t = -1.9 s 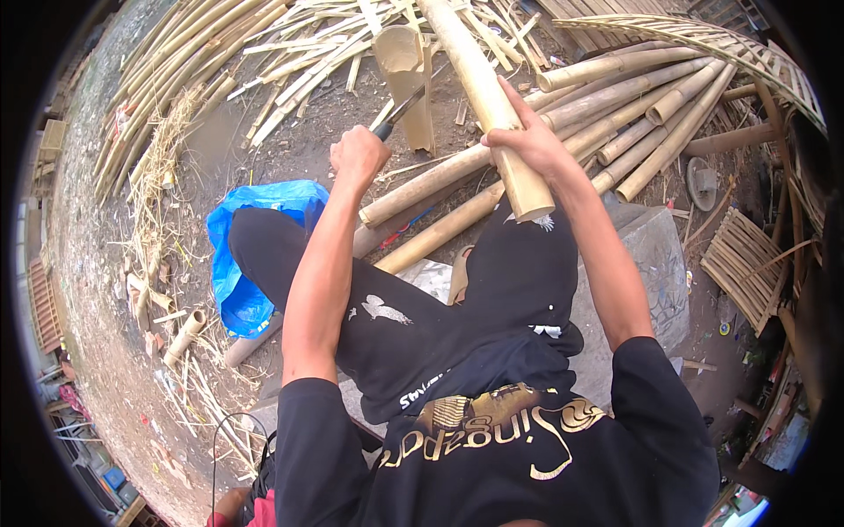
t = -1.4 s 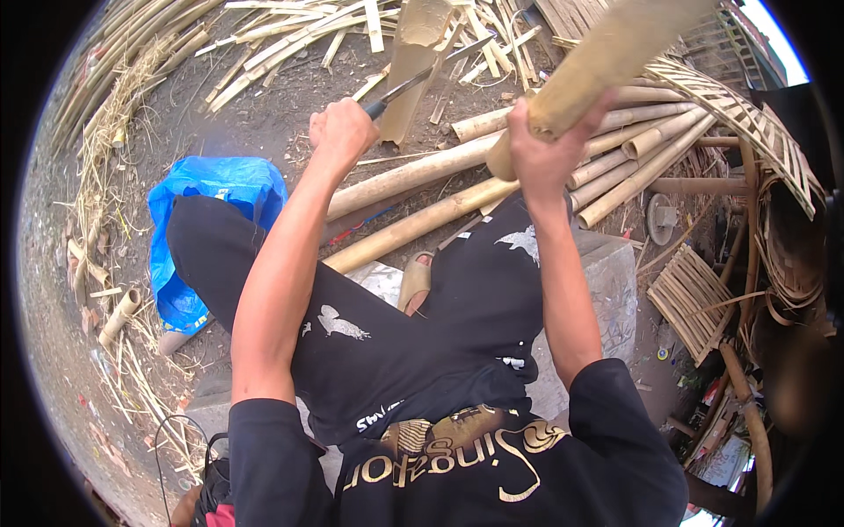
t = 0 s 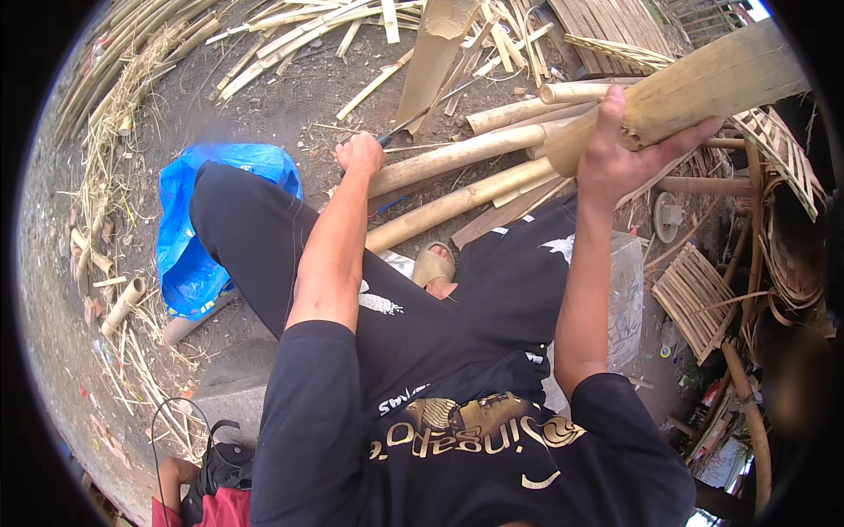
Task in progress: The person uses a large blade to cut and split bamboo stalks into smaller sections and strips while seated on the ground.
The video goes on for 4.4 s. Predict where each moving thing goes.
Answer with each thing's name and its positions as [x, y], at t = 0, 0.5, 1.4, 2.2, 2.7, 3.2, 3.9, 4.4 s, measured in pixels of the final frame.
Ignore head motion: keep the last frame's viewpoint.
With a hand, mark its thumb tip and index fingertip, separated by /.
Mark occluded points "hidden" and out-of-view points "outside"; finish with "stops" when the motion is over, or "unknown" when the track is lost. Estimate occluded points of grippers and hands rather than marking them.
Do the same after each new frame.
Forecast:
machete with dark handle: [411, 121] [404, 134] [406, 124] [659, 257] [631, 299] [606, 305] [601, 309] [585, 300]
thick round bamboo club: [673, 103] [515, 112] [472, 165] [635, 289] [677, 348] [600, 375] [612, 338] [618, 344]
wide half-split bamboo section: [433, 55] [433, 55] [433, 55] [743, 266] [700, 277] [686, 358] [707, 295] [677, 244]
narrow pale bamboo strip: hidden hidden hidden [759, 302] [705, 299] [680, 382] [705, 326] [559, 393]
left hand: [369, 150]/[369, 153] [372, 155]/[369, 153] [376, 149]/[369, 146] [625, 238]/[620, 224] [606, 286]/[601, 282] [613, 307]/[611, 307] [578, 298]/[576, 299] [554, 292]/[551, 287]
right hand: [612, 91]/[718, 118] [492, 170]/[530, 125] [458, 225]/[477, 197] [634, 351]/[670, 322] [667, 405]/[698, 395] [581, 405]/[612, 400] [593, 388]/[634, 381] [586, 387]/[627, 381]

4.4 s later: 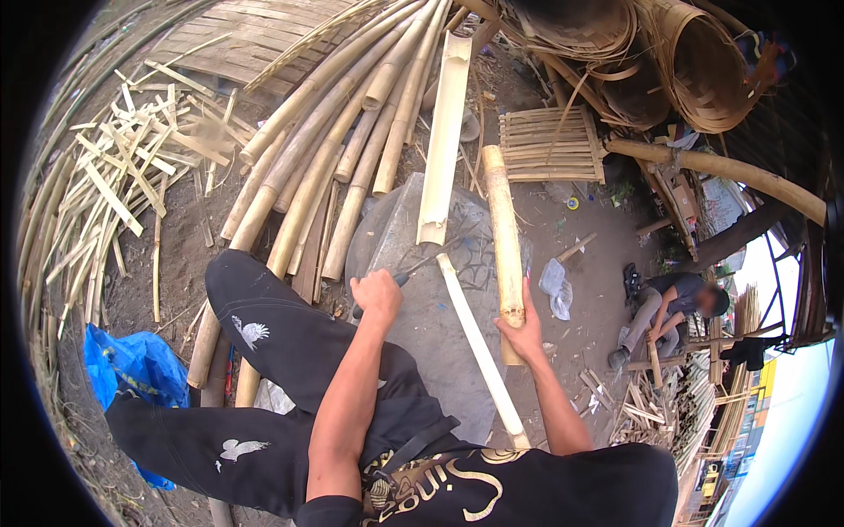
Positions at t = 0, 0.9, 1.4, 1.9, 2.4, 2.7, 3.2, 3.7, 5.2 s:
machete with dark handle: [419, 265] [406, 259] [359, 278] [373, 264] hidden hidden hidden hidden hidden
thick round bamboo club: [506, 250] [468, 258] [431, 213] stops
wide half-split bamboo section: [444, 138] [330, 185] stops
narrow pale bamboo strip: [481, 349] [449, 334] [320, 164] hidden hidden hidden [329, 189] [181, 181] [165, 254]
left hand: [387, 289]/[384, 286] [369, 291]/[362, 289] [360, 286]/[350, 284] [350, 292]/[343, 292] [354, 287]/[347, 285] [349, 297]/[343, 290] [353, 298]/[347, 295] [368, 288]/[366, 288] [373, 260]/[374, 251]
right hand: [499, 321]/[528, 278] [443, 364]/[459, 355] [348, 185]/[342, 161] [321, 188]/[320, 185] [314, 245]/[319, 262] [308, 247]/[311, 255] [307, 230]/[306, 234] [242, 254]/[239, 268] [194, 252]/[200, 268]

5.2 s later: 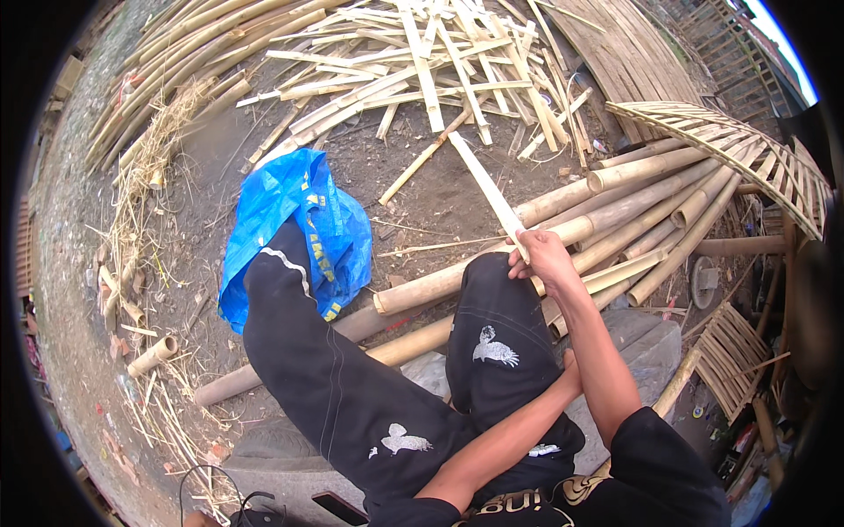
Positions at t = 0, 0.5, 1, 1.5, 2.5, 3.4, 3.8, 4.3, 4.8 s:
machete with dark handle: hidden hidden hidden [626, 279] [441, 109] [407, 119] [391, 126] [361, 176] [380, 181]
thick round bamboo club: [670, 393] [670, 393] [670, 393] [670, 393] [670, 393] [670, 393] [670, 393] [648, 425] [647, 413]
narrow pale bamboo strip: [491, 194] [460, 127] [468, 130] [696, 157] [552, 179] [510, 176] hidden hidden hidden
left hand: [605, 363]/[608, 353] [606, 367]/[606, 350] [603, 371]/[611, 362] [581, 317]/[567, 311] [454, 113]/[442, 116] [396, 153]/[372, 158] [378, 172]/[364, 183] [360, 200]/[346, 206] [359, 212]/[342, 217]
right hand: [521, 226]/[508, 240] [492, 137]/[481, 143] [498, 146]/[491, 157] [724, 227]/[686, 197] [552, 251]/[545, 264] [517, 237]/[507, 245] [514, 164]/[517, 147] [634, 440]/[652, 449] [632, 406]/[621, 407]

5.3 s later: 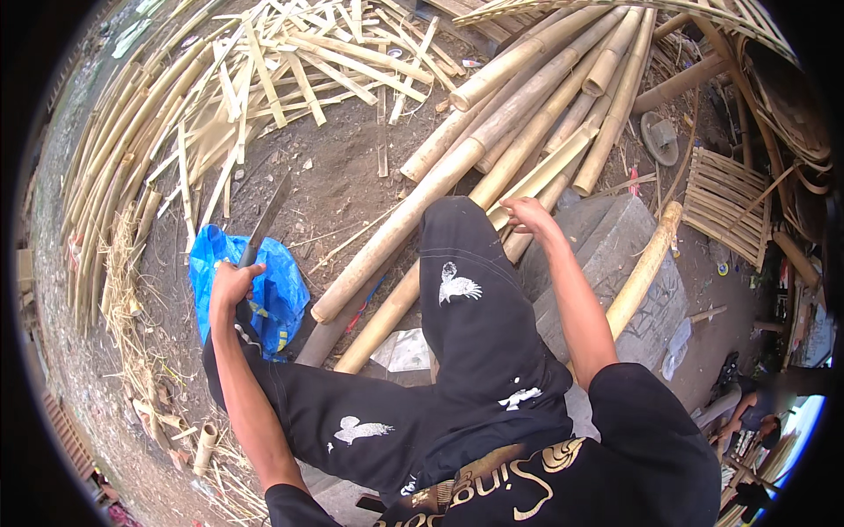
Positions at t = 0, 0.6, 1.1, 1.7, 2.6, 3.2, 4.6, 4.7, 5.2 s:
machete with dark handle: [266, 221] [255, 204] [185, 165] [185, 178] [151, 137] [153, 148] [179, 182] [201, 181] [353, 178]
wide half-split bamboo section: [543, 175] [557, 172] [493, 58] [234, 127] [195, 144] [191, 148] [157, 235] stops
left hand: [262, 264]/[251, 278] [256, 250]/[243, 265] [228, 202]/[239, 231] [215, 195]/[237, 220] [198, 184]/[230, 221] [201, 188]/[234, 219] [206, 212]/[229, 236] [227, 204]/[249, 229] [346, 190]/[362, 214]
right hand: [510, 198]/[519, 206] [541, 174]/[534, 177] [374, 159]/[403, 134] [311, 222]/[334, 187] [305, 218]/[326, 182] [308, 209]/[330, 175] [369, 170]/[403, 144] [350, 180]/[368, 171] [359, 192]/[364, 228]

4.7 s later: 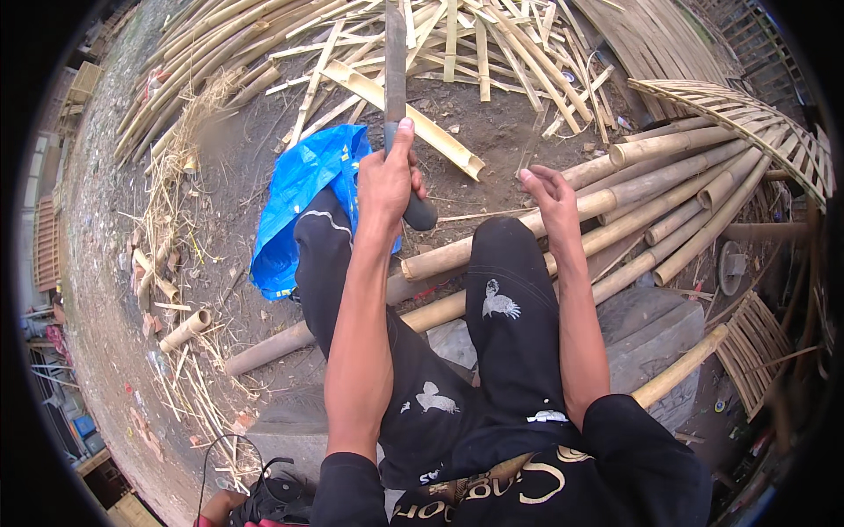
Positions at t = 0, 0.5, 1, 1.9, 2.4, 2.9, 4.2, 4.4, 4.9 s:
machete with dark handle: [396, 86] [507, 168] [531, 183] [527, 184] [612, 161] [635, 117] [544, 108] [510, 104] [541, 159]
thick round bamboo club: [682, 368] [682, 368] [682, 368] [682, 368] [682, 368] [682, 368] [682, 368] [665, 385] [704, 330]
wide half-split bamboo section: [409, 120] [409, 120] [419, 124] [357, 102] [524, 105] [591, 132] [627, 175] [592, 166] [581, 189]
left hand: [413, 124]/[418, 160] [496, 175]/[491, 203] [472, 184]/[464, 160] [326, 96]/[326, 77] [472, 59]/[486, 44] [543, 73]/[526, 70] [544, 175]/[523, 203] [524, 183]/[509, 215] [558, 214]/[537, 237]
right hand: [525, 173]/[530, 171] [513, 185]/[498, 217] [533, 214]/[533, 228] [518, 214]/[523, 231] [600, 233]/[593, 251] [627, 248]/[604, 258] [580, 294]/[610, 283] [618, 382]/[653, 392] [642, 373]/[661, 367]

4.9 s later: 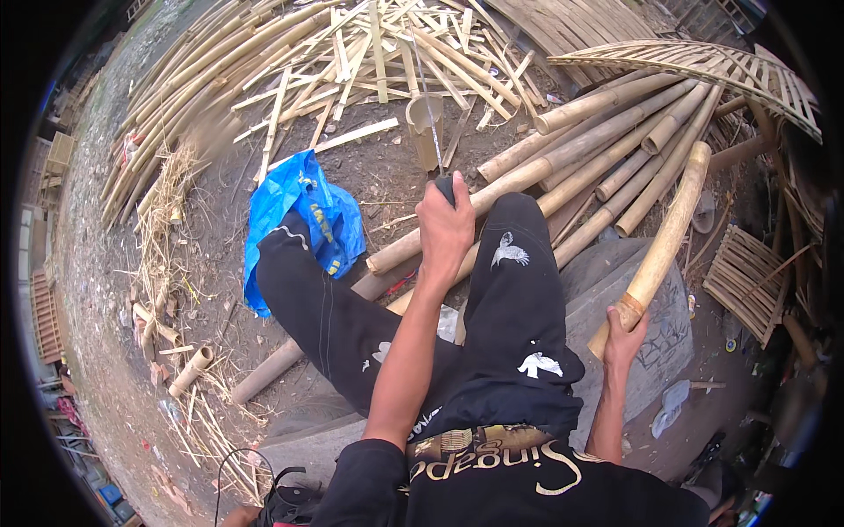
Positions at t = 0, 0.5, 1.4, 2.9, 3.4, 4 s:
machete with dark handle: [434, 136] [453, 121] [416, 120] [404, 111] [414, 128] [400, 126]
thick round bamboo club: [662, 250] [761, 150] [487, 47] [668, 26] [483, 101] [455, 103]
wide half-split bamboo section: [426, 132] [401, 115] stops
left hand: [458, 173]/[452, 199] [471, 181]/[460, 203] [438, 176]/[428, 205] [383, 162]/[374, 161] [385, 173]/[377, 171] [386, 169]/[380, 167]
right hand: [612, 309]/[631, 300] [673, 137]/[808, 153] [536, 155]/[531, 72] outside [504, 154]/[514, 102] [478, 161]/[491, 108]

